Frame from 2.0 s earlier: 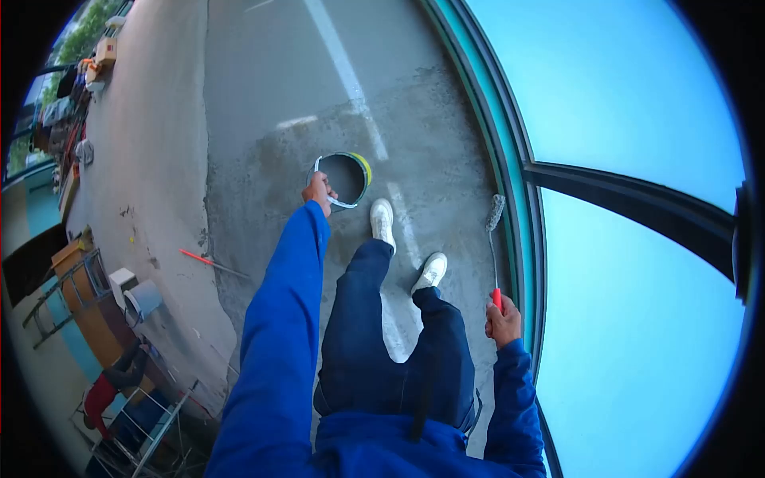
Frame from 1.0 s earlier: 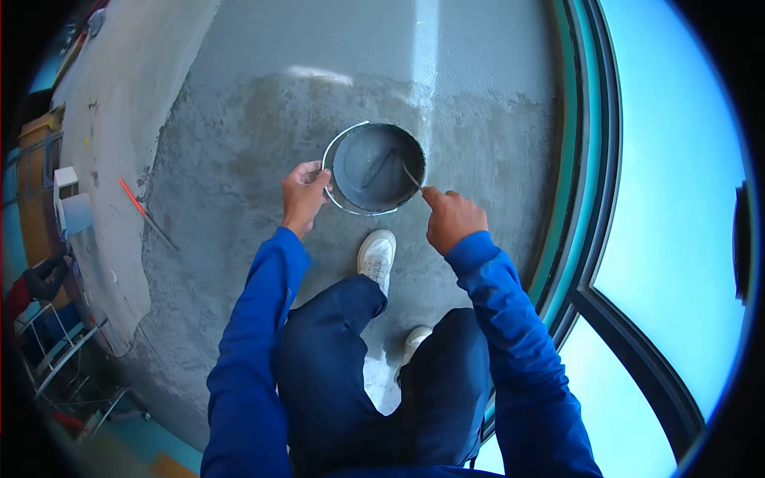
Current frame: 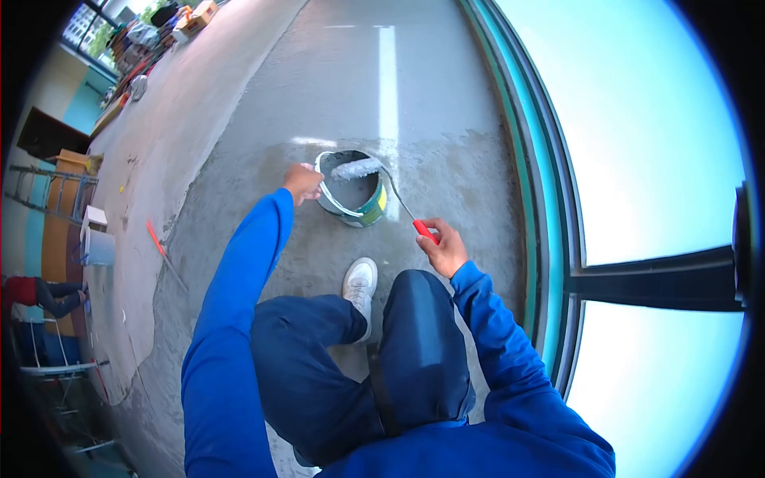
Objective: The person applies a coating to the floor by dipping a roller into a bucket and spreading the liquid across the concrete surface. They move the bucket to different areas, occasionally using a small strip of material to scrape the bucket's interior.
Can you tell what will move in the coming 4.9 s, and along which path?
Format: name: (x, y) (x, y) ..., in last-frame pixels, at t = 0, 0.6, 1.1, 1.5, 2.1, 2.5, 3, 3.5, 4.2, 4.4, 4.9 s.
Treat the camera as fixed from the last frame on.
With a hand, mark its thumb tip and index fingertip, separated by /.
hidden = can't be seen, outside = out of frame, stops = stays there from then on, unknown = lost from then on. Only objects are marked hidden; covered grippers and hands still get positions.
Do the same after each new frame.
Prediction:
green and yellow bucket with white handle: (351, 188) (362, 190) (368, 190) (368, 188) (367, 189) (366, 188) (366, 189) (367, 190) (367, 191) (368, 190) (368, 182)
small paint roller with red handle: (397, 195) (510, 269) (505, 287) (505, 236) (505, 248) (503, 219) (505, 235) (501, 193) (505, 294) (505, 250) (497, 177)
left hand: (322, 177)/(319, 175) (338, 170)/(336, 169) (349, 165)/(347, 163) (353, 165)/(348, 160) (353, 164)/(349, 161) (354, 165)/(350, 161) (353, 165)/(350, 161) (352, 165)/(349, 161) (360, 164)/(356, 160) (358, 165)/(354, 160) (357, 164)/(349, 158)
right hand: (420, 239)/(423, 225) (508, 305)/(508, 301) (512, 321)/(514, 314) (512, 270)/(514, 261) (514, 283)/(517, 274) (511, 249)/(513, 242) (514, 266)/(514, 261) (507, 216)/(507, 213) (512, 331)/(515, 323) (512, 284)/(514, 278) (504, 202)/(505, 200)

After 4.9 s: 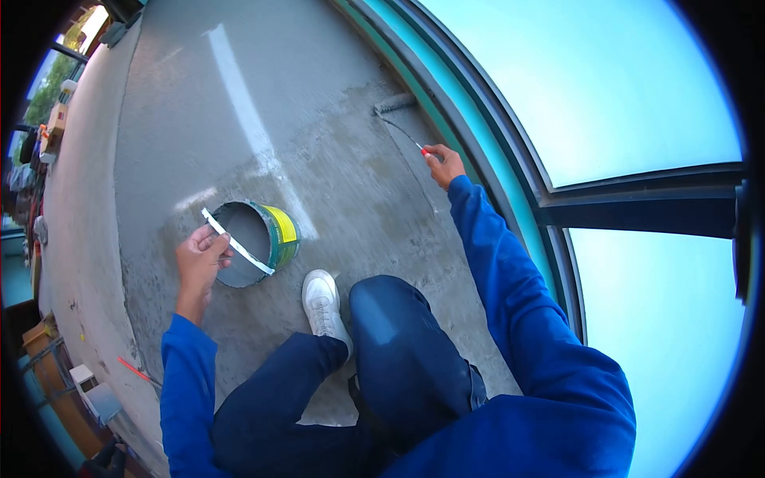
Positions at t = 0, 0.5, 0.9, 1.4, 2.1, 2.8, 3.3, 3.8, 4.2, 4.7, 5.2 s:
green and yellow bucket with white handle: (253, 243) (251, 237) (250, 240) (245, 235) (244, 234) (243, 230) (247, 233) (261, 247) (263, 251) stops
small paint roller with red handle: (404, 130) (372, 84) (380, 91) (362, 76) (359, 71) (354, 64) (379, 95) (441, 184) (474, 250) (477, 253) (473, 257)
right hand: (426, 157)/(426, 151) (387, 102)/(385, 101) (404, 107)/(405, 100) (381, 95)/(380, 88) (379, 89)/(379, 83) (370, 78)/(370, 73) (403, 118)/(404, 108) (467, 219)/(466, 206) (497, 291)/(497, 276) (501, 289)/(499, 277) (492, 295)/(493, 280)

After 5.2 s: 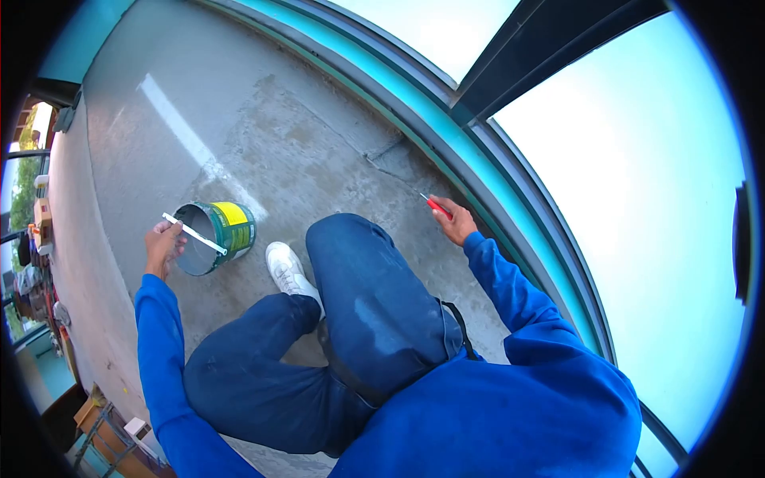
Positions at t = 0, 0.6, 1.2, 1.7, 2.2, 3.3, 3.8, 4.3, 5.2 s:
small paint roller with red handle: (403, 180) (419, 193) (430, 204) (415, 190) (359, 150) (433, 208) (409, 185) (378, 157) (353, 158)
right hand: (436, 213)/(434, 198) (452, 222)/(450, 207) (464, 236)/(460, 229) (447, 221)/(446, 207) (389, 170)/(389, 161) (468, 237)/(467, 226) (444, 215)/(442, 203) (409, 182)/(407, 171) (386, 182)/(389, 171)

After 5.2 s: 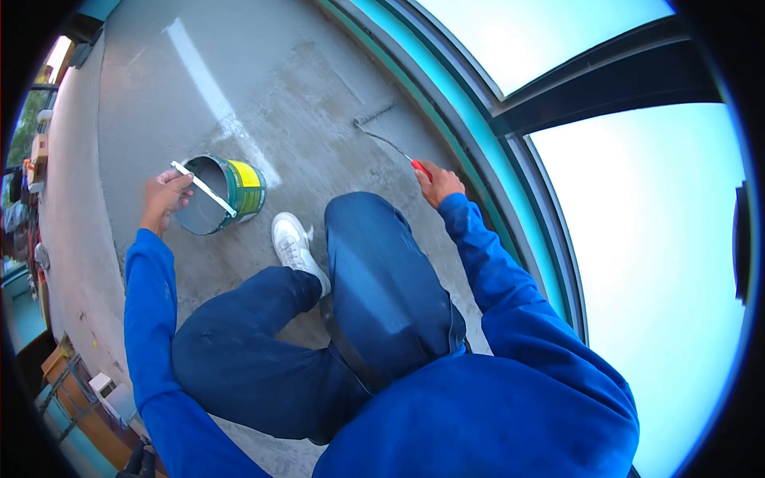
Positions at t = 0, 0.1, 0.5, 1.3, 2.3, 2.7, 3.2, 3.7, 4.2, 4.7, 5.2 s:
green and yellow bucket with white handle: (219, 194) (218, 194) (217, 193) (222, 196) (210, 185) (208, 182) (208, 181) (213, 182) (220, 191) stops
small paint roller with red handle: (388, 142) (380, 129) (387, 115) (464, 223) (313, 48) (301, 25) (308, 31) (337, 62) (404, 132) (457, 208) (452, 207)
right hand: (418, 173)/(421, 163) (409, 159)/(412, 149) (414, 142)/(414, 134) (491, 257)/(492, 244) (335, 59)/(336, 55) (320, 31)/(320, 30) (332, 46)/(334, 43) (363, 81)/(365, 79) (436, 164)/(435, 157) (487, 245)/(487, 234) (482, 243)/(481, 231)

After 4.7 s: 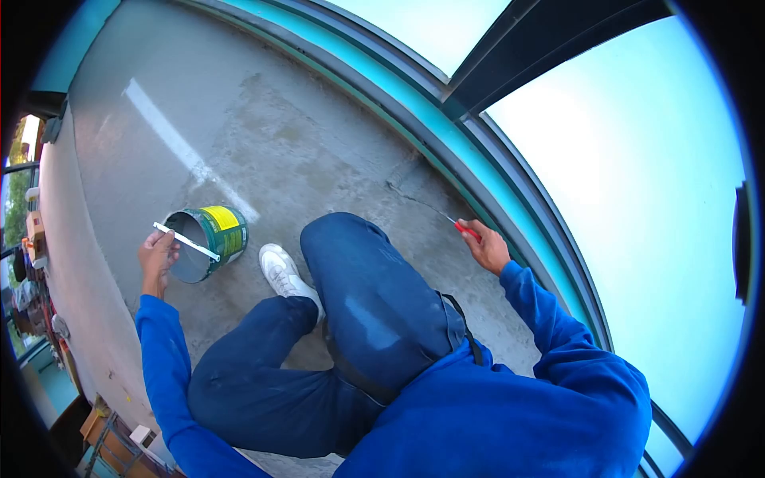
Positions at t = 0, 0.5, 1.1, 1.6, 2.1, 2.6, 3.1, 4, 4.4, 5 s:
green and yellow bucket with white handle: (203, 243) (201, 242) (190, 241) (189, 241) (199, 241) (202, 243) (201, 243) (185, 242) (178, 246) (186, 257)
small paint roller with red handle: (427, 204) (421, 204) (285, 94) (266, 88) (382, 183) (442, 222) (340, 135) (296, 114) (219, 85) (189, 272)
left hand: (172, 232)/(170, 230) (172, 232)/(170, 229) (170, 232)/(167, 229) (170, 233)/(167, 230) (171, 230)/(169, 229) (172, 230)/(171, 228) (170, 233)/(169, 231) (168, 239)/(152, 227) (165, 252)/(151, 238) (172, 283)/(156, 269)
right hand: (466, 235)/(464, 223) (459, 234)/(455, 222) (314, 102)/(316, 96) (287, 94)/(289, 91) (423, 209)/(421, 198) (480, 256)/(478, 243) (374, 151)/(373, 144) (327, 128)/(328, 120) (248, 90)/(250, 79) (197, 241)/(196, 236)

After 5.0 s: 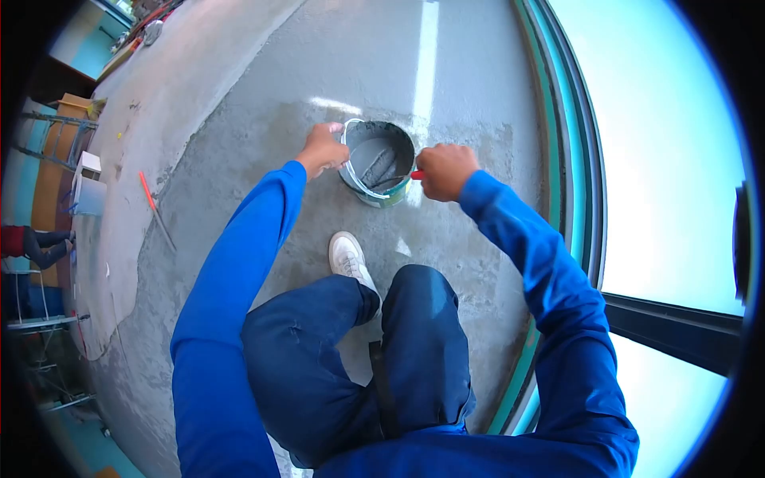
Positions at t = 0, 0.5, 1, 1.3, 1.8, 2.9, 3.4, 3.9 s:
small paint roller with red handle: (387, 180) (396, 176) (420, 178) (488, 231) (488, 245) (496, 201) (504, 125) (496, 194)
right hand: (432, 181)/(431, 175) (449, 199)/(443, 189) (478, 231)/(471, 208) (502, 292)/(510, 274) (487, 292)/(494, 279) (496, 238)/(502, 226) (510, 149)/(512, 139) (499, 230)/(504, 220)

